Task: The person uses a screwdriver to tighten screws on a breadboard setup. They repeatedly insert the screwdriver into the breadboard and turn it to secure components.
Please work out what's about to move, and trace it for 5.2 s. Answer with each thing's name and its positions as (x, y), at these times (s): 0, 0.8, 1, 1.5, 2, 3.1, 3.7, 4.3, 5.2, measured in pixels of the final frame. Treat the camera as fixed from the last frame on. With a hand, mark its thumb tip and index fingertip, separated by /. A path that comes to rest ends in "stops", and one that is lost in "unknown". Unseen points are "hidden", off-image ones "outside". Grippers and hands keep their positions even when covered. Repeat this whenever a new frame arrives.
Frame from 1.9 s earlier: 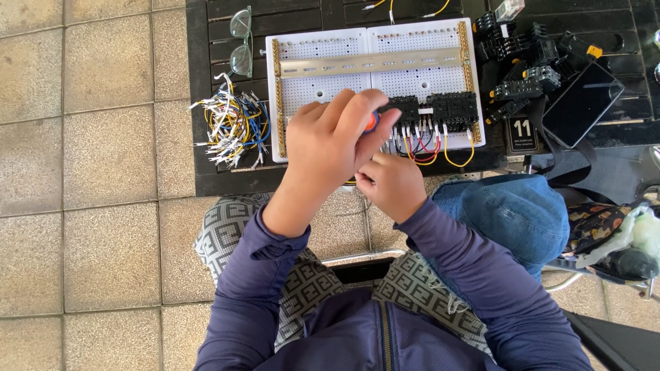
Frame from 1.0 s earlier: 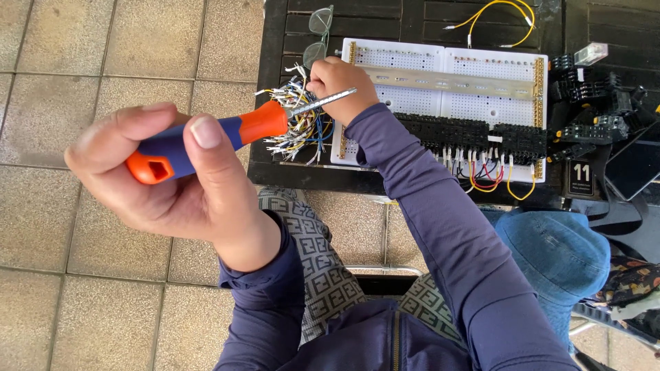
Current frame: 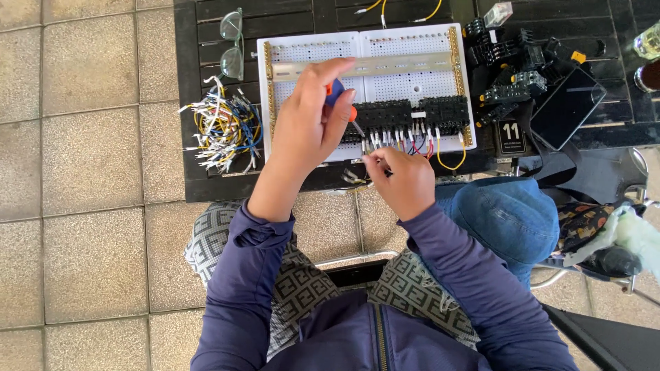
orange and blue screwdriver: (341, 102) (381, 124) (380, 122) (379, 117) (378, 112) (383, 112) (394, 116) (296, 131) (14, 175)
left hand: (348, 94)/(346, 65) (396, 112)/(387, 103) (391, 117)/(399, 74) (381, 120)/(410, 74) (396, 108)/(390, 82) (397, 106)/(397, 90) (402, 113)/(405, 72) (436, 125)/(430, 112) outside
right hand: (365, 157)/(376, 164) (372, 163)/(378, 170) (375, 165)/(380, 171) (374, 164)/(379, 174) (371, 168)/(378, 173) (368, 160)/(380, 168) (373, 163)/(388, 173) (334, 191)/(337, 188) (210, 102)/(222, 103)

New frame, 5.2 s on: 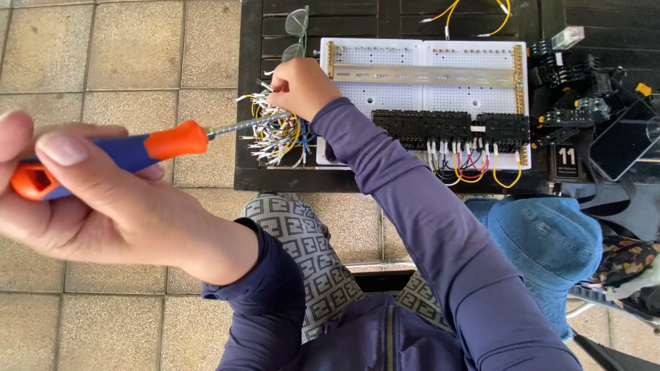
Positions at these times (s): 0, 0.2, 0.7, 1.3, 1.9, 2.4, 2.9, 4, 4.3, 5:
orange and blue screwdriver: (144, 149) (172, 112) (421, 87) (453, 106) (489, 118) (484, 118) (468, 115) (473, 112) (483, 124) (477, 112)
left hand: (46, 146)/(22, 132) (84, 99)/(32, 71) (415, 73)/(419, 29) (453, 103)/(483, 77) (472, 118)/(524, 81) (494, 122)/(515, 71) (487, 115)/(495, 78) (497, 118)/(486, 89) (495, 117)/(518, 94) (479, 113)/(508, 73)
right hand: (270, 97)/(281, 99) (292, 87)/(303, 72) (436, 155)/(444, 164) (434, 166)/(442, 178) (430, 168)/(437, 176) (432, 166)/(445, 180) (427, 177)/(436, 185) (432, 167)/(441, 180) (428, 169)/(440, 178) (442, 204)/(443, 209)

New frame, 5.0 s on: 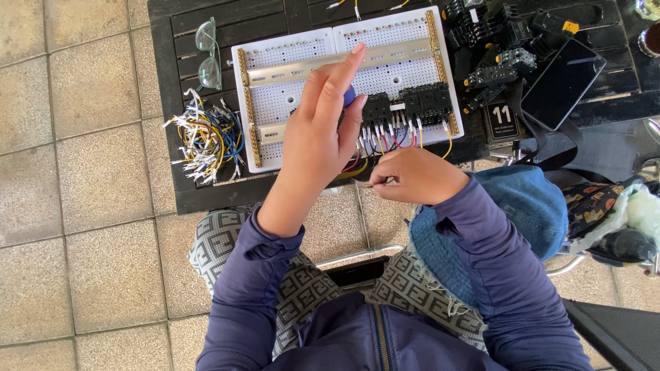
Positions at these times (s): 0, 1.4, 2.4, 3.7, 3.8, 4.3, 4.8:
orange and blue screwdriver: (349, 98) hidden hidden (358, 91) (356, 90) (383, 93) (365, 92)
left hand: (358, 96)/(356, 54) (370, 113)/(395, 79) (385, 105)/(395, 56) (362, 99)/(366, 53) (361, 99)/(367, 52) (381, 111)/(417, 83) (398, 108)/(401, 62)
right hand: (376, 188)/(379, 193) (372, 149)/(380, 153) (376, 144)/(383, 131) (371, 148)/(378, 149) (370, 145)/(380, 149) (379, 142)/(387, 141) (368, 149)/(381, 149)

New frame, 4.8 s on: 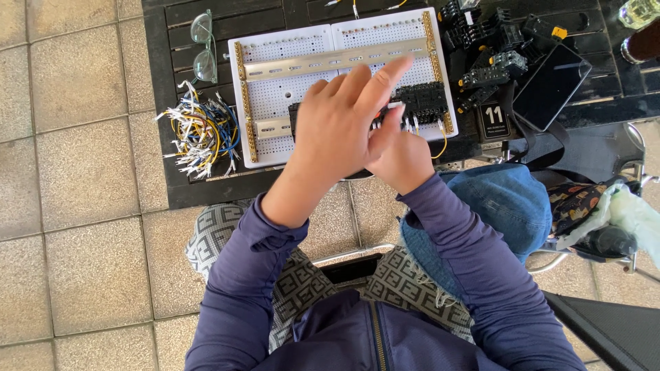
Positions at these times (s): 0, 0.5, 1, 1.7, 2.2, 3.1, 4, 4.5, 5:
orange and blue screwdriver: (368, 87) (351, 86) (354, 87) (362, 98) (369, 107) hidden (374, 124) (364, 125) (352, 126)
left hand: (401, 104)/(405, 58) (356, 89)/(365, 58) (359, 91)/(368, 65) (376, 97)/(362, 103) (382, 106)/(367, 85) (371, 94)/(360, 101) (377, 121)/(389, 87) (376, 104)/(385, 51) (376, 107)/(367, 103)
right hand: (365, 146)/(377, 147) (356, 148)/(385, 162) (354, 152)/(378, 170) (357, 142)/(375, 153) (364, 143)/(371, 152) (358, 155)/(367, 161) (371, 147)/(374, 155) (369, 147)/(386, 157) (358, 151)/(374, 163)

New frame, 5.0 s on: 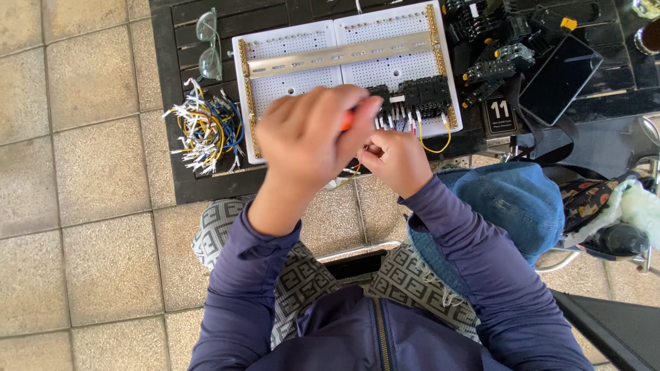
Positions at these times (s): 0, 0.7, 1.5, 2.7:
orange and blue screwdriver: (348, 121) outside outside (360, 93)
short yellow wire with white ends: (352, 172) (233, 172) hidden hidden
left hand: (371, 101)/(362, 97) outside outside (363, 94)/(359, 58)
right hand: (360, 146)/(376, 158) (231, 130)/(241, 133) (261, 81)/(259, 63) (388, 136)/(391, 145)

